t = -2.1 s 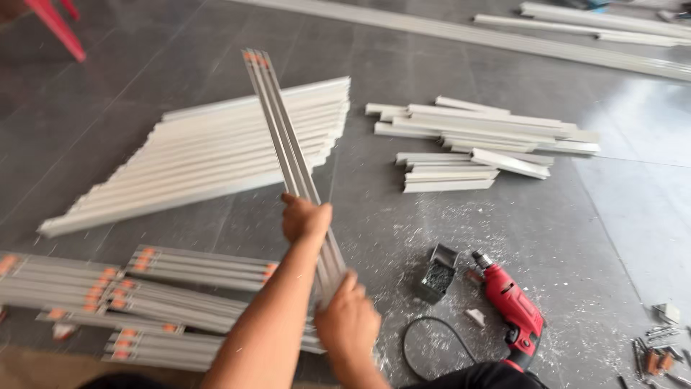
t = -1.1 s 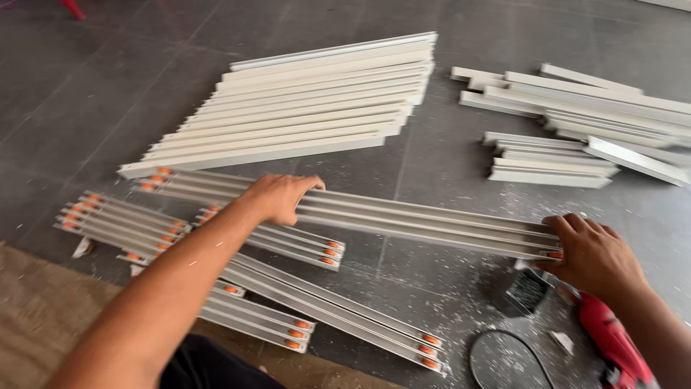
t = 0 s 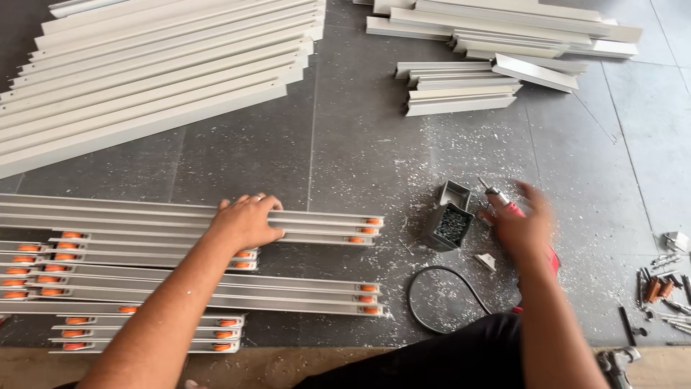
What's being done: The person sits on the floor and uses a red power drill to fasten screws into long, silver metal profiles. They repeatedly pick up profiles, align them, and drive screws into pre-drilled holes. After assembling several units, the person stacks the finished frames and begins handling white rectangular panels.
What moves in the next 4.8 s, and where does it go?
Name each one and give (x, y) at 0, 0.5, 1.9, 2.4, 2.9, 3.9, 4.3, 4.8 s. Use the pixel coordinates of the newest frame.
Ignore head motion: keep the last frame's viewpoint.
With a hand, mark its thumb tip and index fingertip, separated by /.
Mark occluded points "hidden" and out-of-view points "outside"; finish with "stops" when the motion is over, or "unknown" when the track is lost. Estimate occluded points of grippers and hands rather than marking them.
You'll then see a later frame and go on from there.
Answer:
bundle of three long silver profiles with orange rollers: (178, 218) (211, 233) stops
red corded power drill: (534, 240) (525, 238) (443, 261) (435, 267) (455, 249) (416, 225) (415, 228) (402, 229)
small metal screw: hidden hidden (327, 206) (322, 220) (342, 236) (344, 239) (351, 242) (350, 244)
left hand: (280, 233)/(276, 208) (444, 230)/(447, 220) (319, 205)/(328, 207) (317, 215)/(322, 221) (338, 239)/(347, 232) (352, 257)/(349, 227) (352, 260)/(353, 234) (355, 264)/(356, 239)
right hand: (488, 200)/(518, 186) (556, 236)/(539, 242) (468, 308)/(437, 268) (461, 293)/(431, 269) (468, 273)/(451, 231) (409, 245)/(415, 203) (409, 251)/(416, 216) (393, 252)/(395, 212)

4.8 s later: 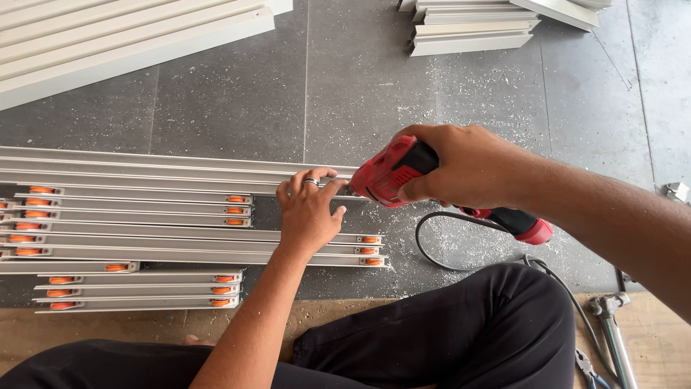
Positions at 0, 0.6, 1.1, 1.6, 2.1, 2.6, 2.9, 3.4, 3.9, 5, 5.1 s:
red corded power drill: (405, 175) (393, 171) (389, 171) (384, 172) (366, 161) (350, 151) (366, 145) (390, 170) (394, 193) (472, 189) (512, 199)
left hand: (342, 212)/(344, 186) (345, 213)/(345, 188) (347, 209)/(344, 192) (346, 202)/(341, 194) (339, 217)/(331, 194) (344, 222)/(329, 193) (336, 215)/(330, 202) (346, 215)/(343, 195) (348, 211)/(354, 189) (344, 209)/(350, 185) (341, 204)/(345, 183)
right hand: (396, 201)/(396, 155) (394, 200)/(395, 151) (400, 199)/(394, 150) (398, 202)/(389, 156) (389, 179)/(378, 161) (407, 161)/(393, 163) (412, 146)/(400, 154) (418, 189)/(392, 168) (419, 229)/(393, 175) (473, 220)/(442, 166) (532, 216)/(511, 183)

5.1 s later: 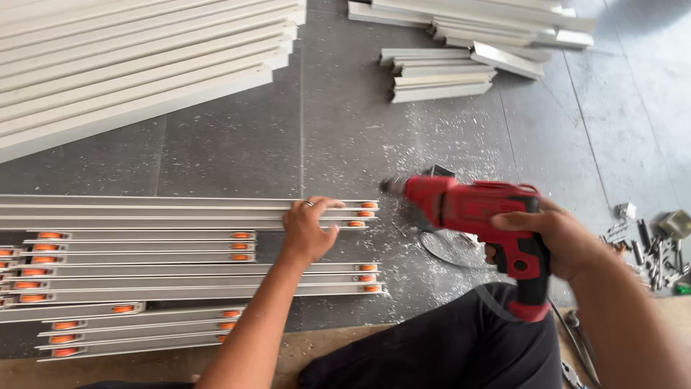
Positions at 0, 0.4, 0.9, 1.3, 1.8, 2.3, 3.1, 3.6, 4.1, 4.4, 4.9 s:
red corded power drill: (483, 212) (493, 213) (503, 208) (501, 207) (474, 216) (457, 220) (451, 196) (418, 186) (410, 184) stops
small metal screw: hidden hidden hidden hidden (361, 162) (356, 163) (355, 205) stops
left hand: (334, 226)/(338, 207) (424, 216)/(421, 211) (414, 206)/(405, 200) (420, 199)/(416, 199) (354, 162)/(359, 156) (353, 164)/(356, 158) (348, 225)/(355, 207) (352, 230)/(353, 207) stops
right hand: (499, 223)/(480, 199) (518, 223)/(487, 206) (526, 217)/(493, 199) (523, 216)/(492, 200) (497, 229)/(466, 215) (482, 230)/(467, 197) (460, 219)/(442, 186) (418, 209)/(407, 174) (411, 205)/(402, 173) (411, 205)/(399, 172) (416, 205)/(404, 173)

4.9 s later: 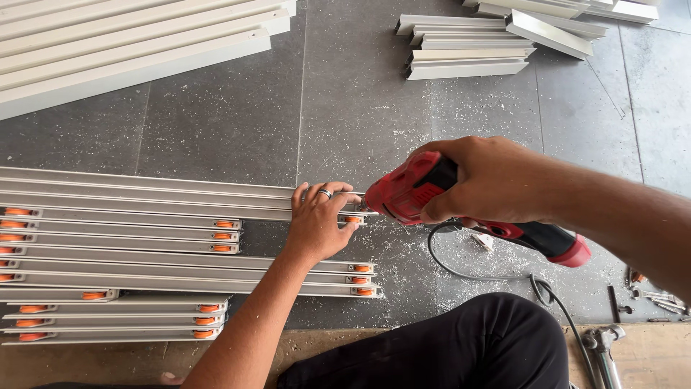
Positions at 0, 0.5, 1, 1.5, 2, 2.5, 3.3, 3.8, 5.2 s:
red corded power drill: (423, 191) (432, 192) (436, 193) (435, 192) (473, 208) (470, 250) (457, 208) (427, 197) (414, 194)
small metal screw: (354, 209) (350, 209) (352, 209) (349, 206) (348, 200) (335, 199) (358, 208) (350, 208) hidden
left hand: (355, 226)/(356, 203) (359, 214)/(352, 209) (362, 217)/(351, 209) (361, 218)/(349, 209) (352, 208)/(344, 203) (329, 202)/(324, 199) (355, 232)/(362, 207) (356, 235)/(357, 204) (357, 228)/(356, 201)
right hand: (424, 222)/(415, 177) (421, 222)/(419, 175) (428, 224)/(421, 178) (431, 219)/(424, 178) (488, 223)/(476, 197) (502, 271)/(468, 246) (463, 239)/(452, 190) (419, 224)/(424, 184) (413, 221)/(410, 180)

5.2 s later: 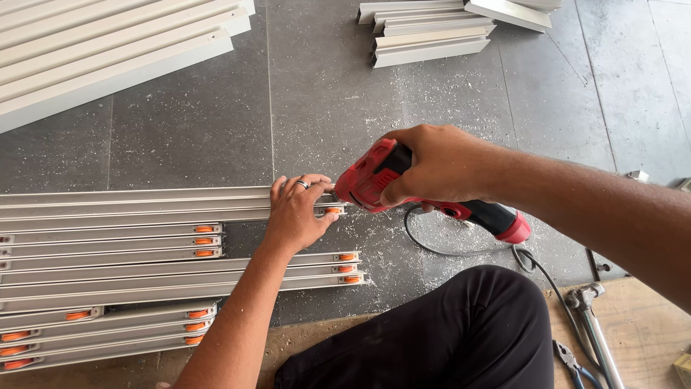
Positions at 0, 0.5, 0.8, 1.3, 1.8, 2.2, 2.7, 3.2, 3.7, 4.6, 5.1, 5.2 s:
red corded power drill: (383, 177) (360, 178) (353, 184) (362, 187) (517, 187) (512, 166) (491, 171) (436, 195) (429, 200) (420, 147) (399, 148) (396, 148)
small metal screw: hidden hidden hidden hidden hidden hidden (392, 153) (310, 150) (312, 155) (339, 177) stops
left hand: (336, 218)/(332, 191) (338, 215)/(330, 182) (340, 213)/(329, 176) (343, 215)/(333, 178) (387, 190)/(385, 171) (414, 192)/(407, 174) (394, 154)/(391, 154) (306, 148)/(295, 152) (305, 155)/(312, 151) (326, 185)/(340, 175) stops
right hand: (384, 204)/(379, 163) (389, 207)/(367, 165) (386, 211)/(361, 172) (395, 214)/(364, 179) (554, 205)/(519, 180) (536, 181)/(503, 160) (518, 188)/(482, 173) (464, 212)/(439, 192) (454, 217)/(430, 201) (422, 173)/(407, 129) (401, 176)/(391, 130) (399, 174)/(391, 131)

